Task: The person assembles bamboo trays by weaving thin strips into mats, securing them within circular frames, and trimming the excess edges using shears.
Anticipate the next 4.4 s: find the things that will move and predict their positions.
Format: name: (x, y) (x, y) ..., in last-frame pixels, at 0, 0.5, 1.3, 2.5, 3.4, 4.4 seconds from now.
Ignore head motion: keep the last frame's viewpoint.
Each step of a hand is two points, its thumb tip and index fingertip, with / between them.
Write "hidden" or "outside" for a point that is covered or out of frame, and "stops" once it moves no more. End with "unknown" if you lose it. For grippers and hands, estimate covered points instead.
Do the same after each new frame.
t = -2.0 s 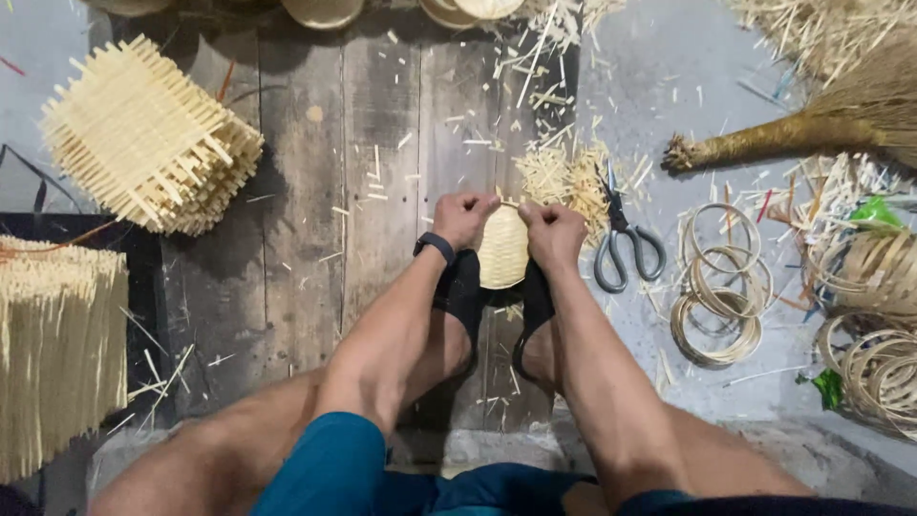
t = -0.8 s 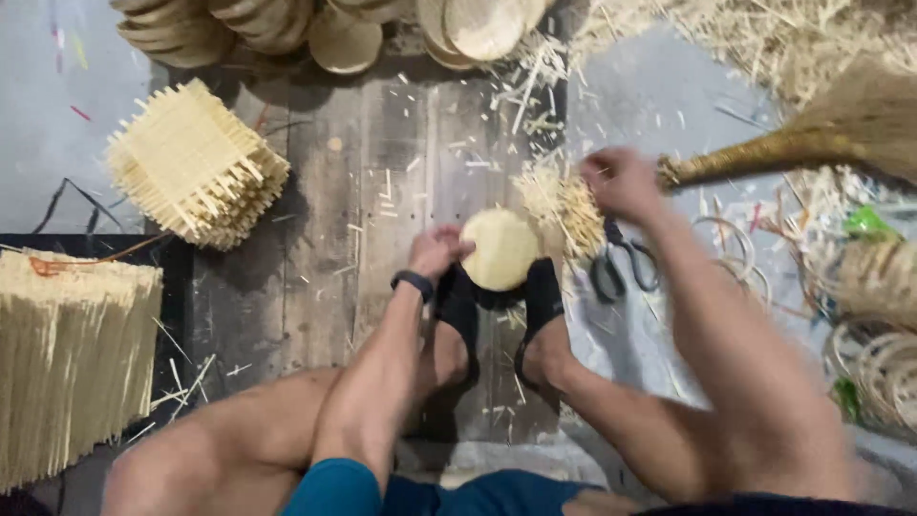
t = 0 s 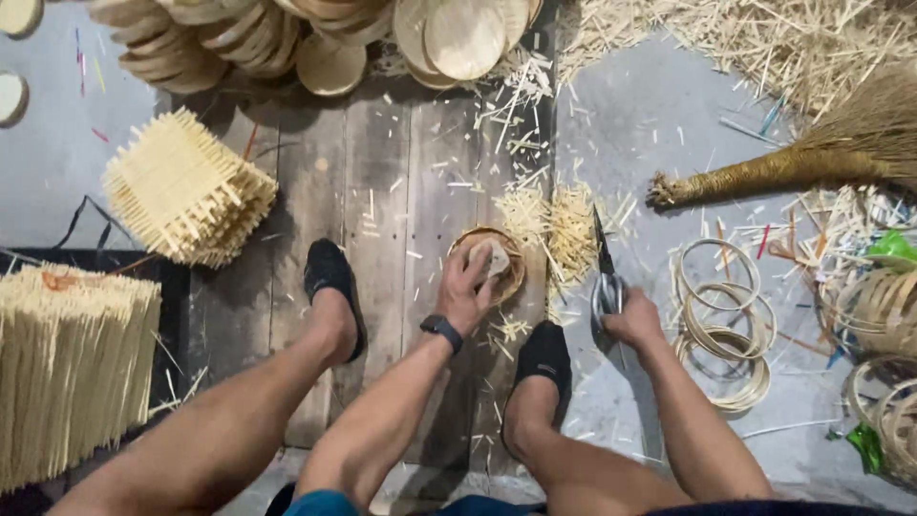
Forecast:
round woven bamboo tray: (487, 267) (500, 268) (504, 275) stops
round wooden mold with block handle: (490, 262) (500, 265) (505, 273) (504, 275) (506, 280) (510, 279)
black metal shears: (606, 280) (567, 295) (570, 284) (598, 274) (579, 304) (568, 284)
left hand: (491, 277)/(488, 239) (514, 285)/(496, 249) (506, 294)/(502, 255) (518, 300)/(503, 251) (523, 300)/(491, 250) (514, 300)/(499, 252)
right hand: (612, 312)/(627, 291) (573, 323)/(600, 306) (572, 296)/(600, 283) (597, 293)/(620, 289) (578, 325)/(608, 314) (569, 301)/(599, 284)

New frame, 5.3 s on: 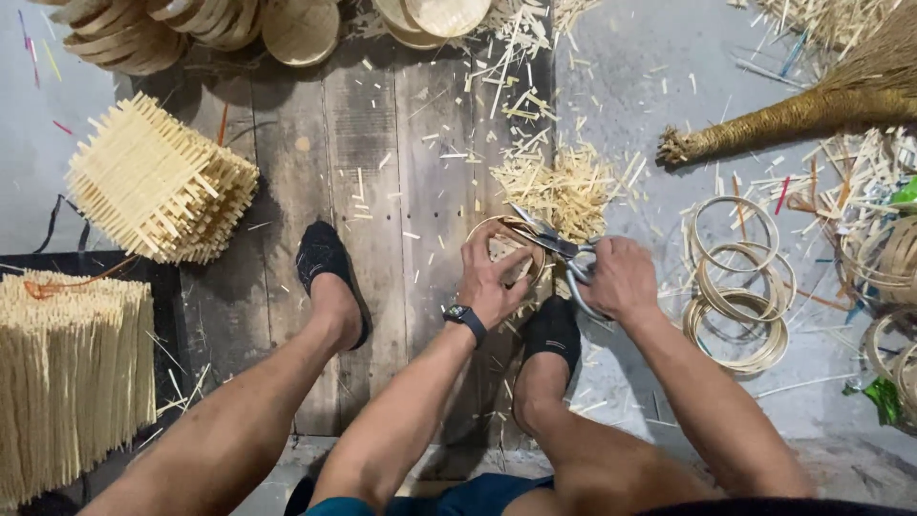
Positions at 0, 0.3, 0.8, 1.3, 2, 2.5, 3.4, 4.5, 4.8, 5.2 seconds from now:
round woven bamboo tray: (506, 254) (502, 254) (504, 257) (501, 259) (513, 276) (498, 291) (489, 272) (467, 288) outside outside
round wooden mold with block handle: (509, 258) (502, 257) (503, 258) (498, 259) (511, 293) (499, 285) (519, 284) (542, 286) (532, 301) (529, 269)
black metal shears: (570, 255) (588, 265) (590, 259) (617, 247) stops
left hand: (525, 280)/(528, 250) (520, 279)/(510, 237) (511, 284)/(520, 244) (475, 228)/(467, 223) (498, 248)/(500, 238) (474, 293)/(480, 295) (500, 265)/(495, 255) (447, 258)/(444, 252) (398, 43)/(403, 29) (508, 272)/(501, 278)
right hand: (572, 275)/(601, 254) (596, 277)/(614, 268) (590, 278)/(619, 260) (604, 279)/(645, 260) (539, 267)/(546, 267) (528, 287)/(531, 292) (529, 264)/(524, 268) (562, 280)/(557, 281) (548, 292)/(548, 287) (564, 268)/(538, 261)

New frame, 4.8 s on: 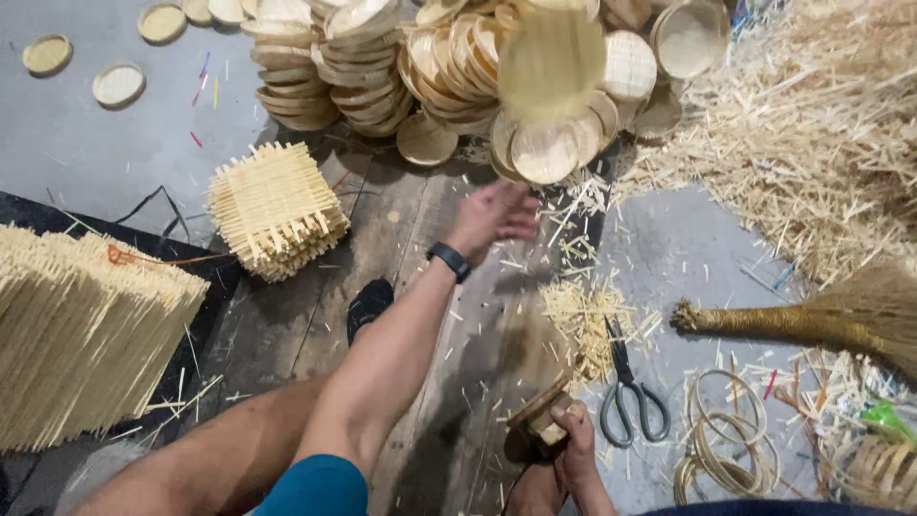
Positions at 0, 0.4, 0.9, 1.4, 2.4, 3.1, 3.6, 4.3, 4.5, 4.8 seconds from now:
round woven bamboo tray: (552, 64) (566, 19) (566, 19) (566, 19) hidden hidden hidden hidden hidden hidden
round wooden mold with block handle: (540, 419) (543, 389) (528, 369) (524, 347) hidden hidden hidden hidden hidden hidden
square woven bamboo mat: (272, 201) (272, 201) (292, 210) (287, 186) (526, 349) (524, 348) (526, 349) (539, 354) stops
thin bamboo ring: (726, 407) (726, 407) (726, 407) (726, 407) (726, 407) (726, 407) (726, 407) (726, 407) (766, 405) (712, 345)
left hand: (515, 189)/(515, 180) (521, 387)/(511, 392) (355, 244)/(347, 232) (261, 180)/(260, 185) (488, 348)/(481, 346) (490, 354)/(473, 346) (504, 393)/(502, 386) (477, 379)/(484, 383) (438, 352)/(434, 354) (564, 343)/(569, 343)
right hand: (559, 414)/(558, 409) (582, 394)/(558, 381) (551, 388)/(544, 380) (572, 380)/(557, 377) (552, 358)/(558, 342) (552, 361)/(568, 354) (554, 367)/(567, 354) (642, 369)/(653, 366) (735, 426)/(751, 420) (700, 397)/(699, 395)

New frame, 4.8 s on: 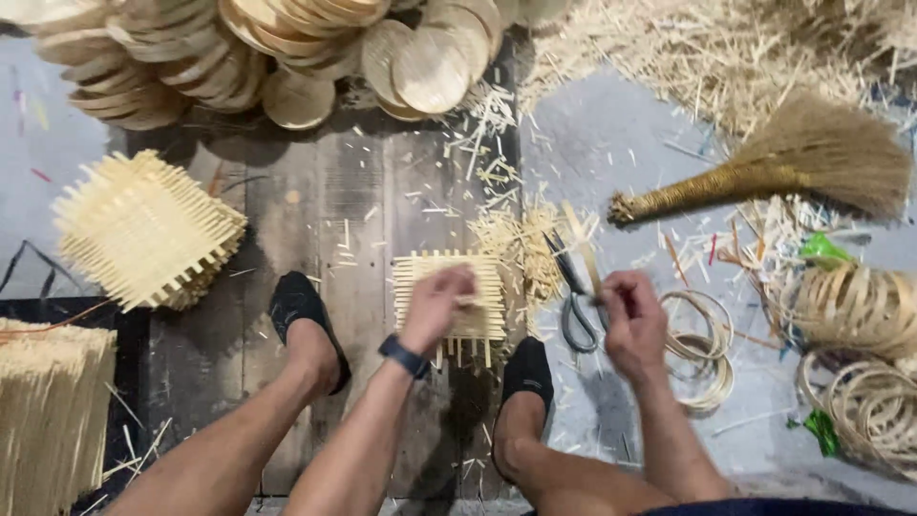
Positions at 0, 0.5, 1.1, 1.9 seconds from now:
thin bamboo ring: (585, 258) (489, 351) (473, 381) (454, 337)
left hand: (465, 276)/(472, 272) (492, 286)/(502, 308) (451, 251)/(472, 309) (446, 259)/(430, 281)
right hand: (605, 291)/(604, 289) (506, 299)/(508, 275) (476, 317)/(468, 301) (520, 273)/(511, 308)

